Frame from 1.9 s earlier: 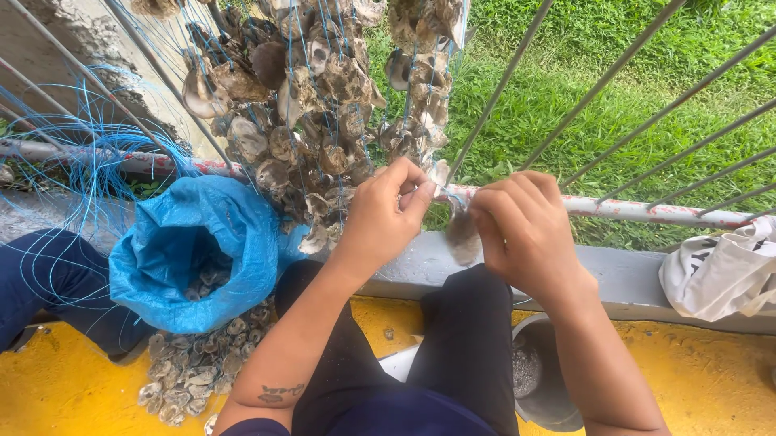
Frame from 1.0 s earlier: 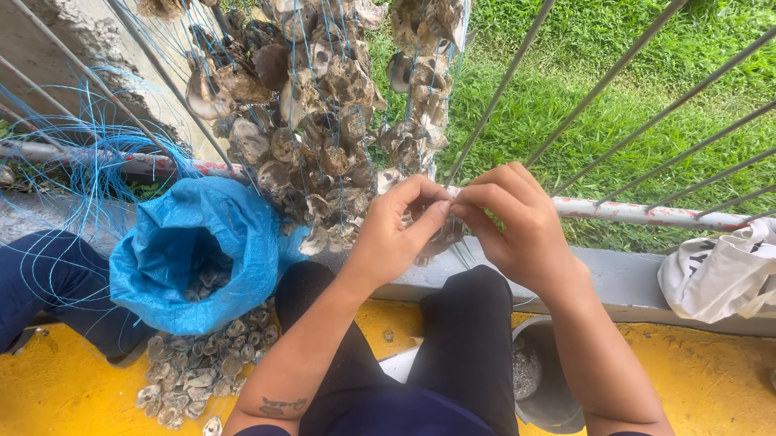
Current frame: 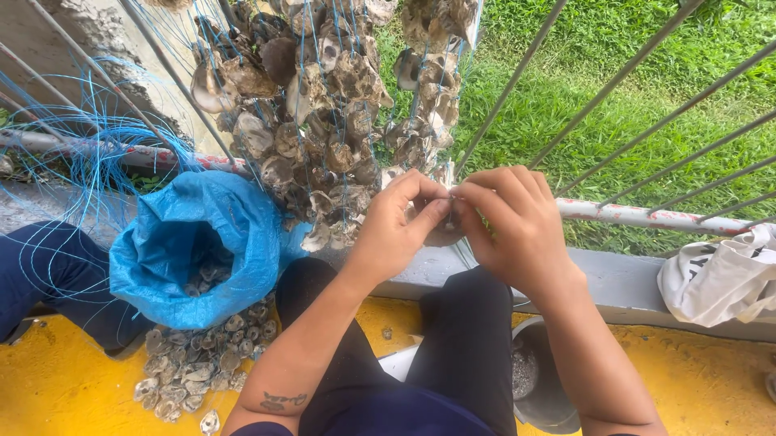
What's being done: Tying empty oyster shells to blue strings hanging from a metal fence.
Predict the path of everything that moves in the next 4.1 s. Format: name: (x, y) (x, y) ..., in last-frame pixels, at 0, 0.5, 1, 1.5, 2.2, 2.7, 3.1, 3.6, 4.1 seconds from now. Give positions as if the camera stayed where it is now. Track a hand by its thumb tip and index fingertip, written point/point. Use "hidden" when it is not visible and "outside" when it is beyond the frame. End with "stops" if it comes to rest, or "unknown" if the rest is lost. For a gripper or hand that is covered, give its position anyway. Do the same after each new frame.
gray-brown oyster shell: (444, 229) (448, 215) (426, 234) (442, 219) (443, 231) (430, 257) (419, 301) (415, 326) (401, 274)
thin blue string: (453, 197) (451, 194) (446, 199) (452, 202) (443, 198) (439, 211) (431, 220) (429, 230) hidden
left hand: (446, 205)/(444, 200) (446, 199)/(445, 190) (438, 200)/(440, 199) (443, 199)/(442, 201) (431, 188)/(418, 190) (440, 202)/(430, 202) (447, 260)/(441, 258) (439, 284)/(439, 278) (392, 283)/(388, 277)
right hand: (462, 206)/(461, 190) (461, 199)/(463, 190) (456, 207)/(459, 197) (461, 205)/(464, 197) (464, 223)/(468, 214) (438, 227)/(443, 218) (438, 279)/(436, 265) (418, 306)/(414, 298) (424, 284)/(424, 261)

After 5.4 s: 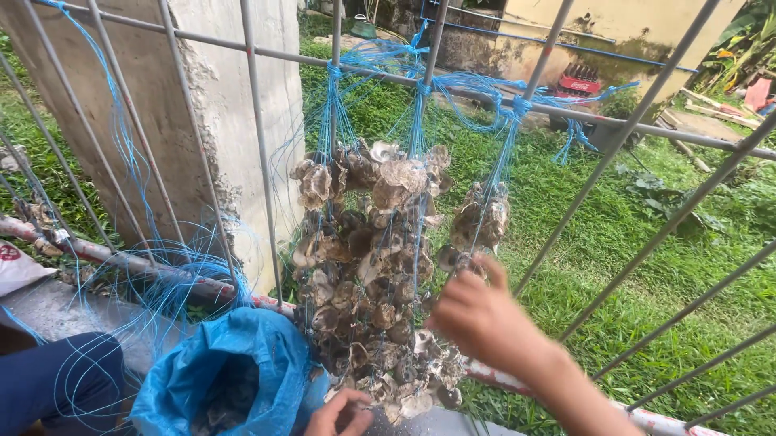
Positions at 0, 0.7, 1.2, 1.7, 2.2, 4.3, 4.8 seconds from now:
long thin blue string: hidden (360, 394) (406, 422) (455, 423) outside hidden outside
left hand: (368, 417)/(366, 400) (310, 388)/(321, 393) outside (363, 435)/(368, 422) (257, 357)/(258, 352) (247, 362)/(247, 363) (231, 358)/(230, 342)
right hand: (434, 320)/(441, 320) (495, 431)/(496, 413) outside/(423, 430) outside outside unknown

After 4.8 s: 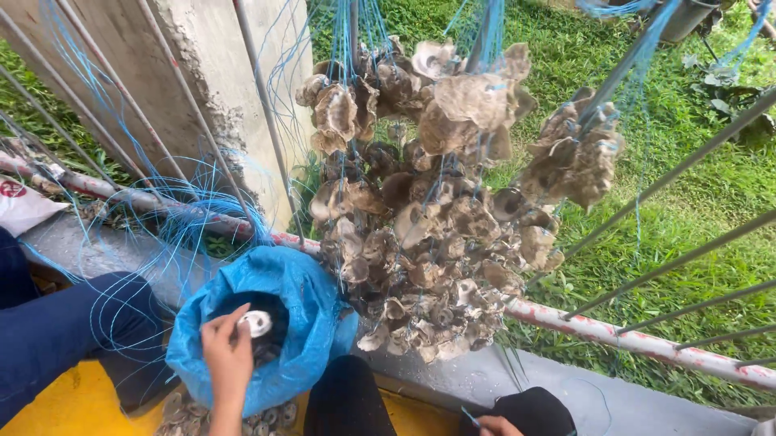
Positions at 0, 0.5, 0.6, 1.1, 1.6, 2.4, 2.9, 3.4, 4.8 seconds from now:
white oyster shell with a hole: (256, 323) (447, 316) (478, 320) (519, 347) (539, 366) (555, 405) (527, 325) hidden (634, 256)
long thin blue string: (469, 417) (609, 368) (608, 324) (564, 353) (566, 352) outside outside outside (726, 349)
left hand: (249, 322)/(246, 305) (436, 311)/(424, 291) (465, 311)/(454, 288) (517, 337)/(522, 318) (537, 356)/(525, 317) (571, 407)/(574, 388) (524, 320)/(536, 312) (612, 341)/(618, 334) (652, 251)/(639, 235)
right hand: (485, 423)/(484, 418) (557, 383)/(552, 370) (572, 376)/(571, 359) (586, 371)/(589, 360) (560, 385)/(587, 339) outside outside unknown

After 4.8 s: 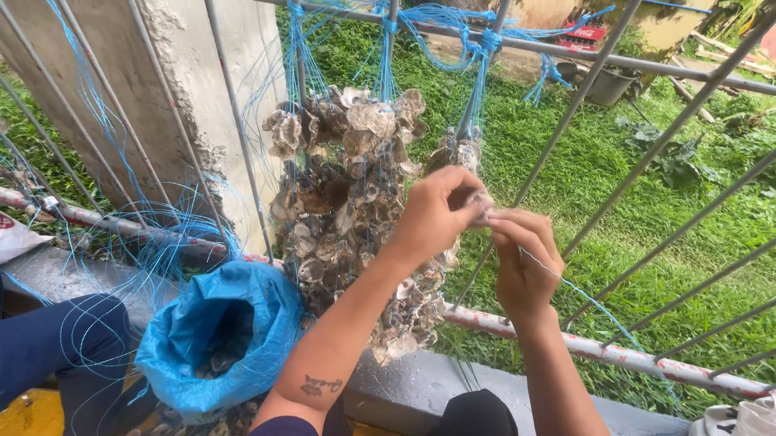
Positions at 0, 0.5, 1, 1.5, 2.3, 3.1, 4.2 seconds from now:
white oyster shell with a hole: (479, 207) (459, 166) (446, 162) (446, 152) (447, 139) (448, 138) (469, 146)
long thin blue string: (533, 258) (542, 230) (549, 189) (574, 134) (465, 110) (467, 103) (459, 185)
left hand: (488, 202)/(480, 192) (467, 162)/(461, 143) (457, 155)/(451, 141) (457, 150)/(448, 140) (450, 132)/(445, 121) (459, 129)/(448, 121) (481, 135)/(467, 129)
right hand: (492, 228)/(494, 221) (483, 215)/(479, 204) (499, 196)/(496, 185) (508, 181)/(510, 159) (467, 90)/(456, 89) (458, 118)/(461, 111) (460, 236)/(440, 213)

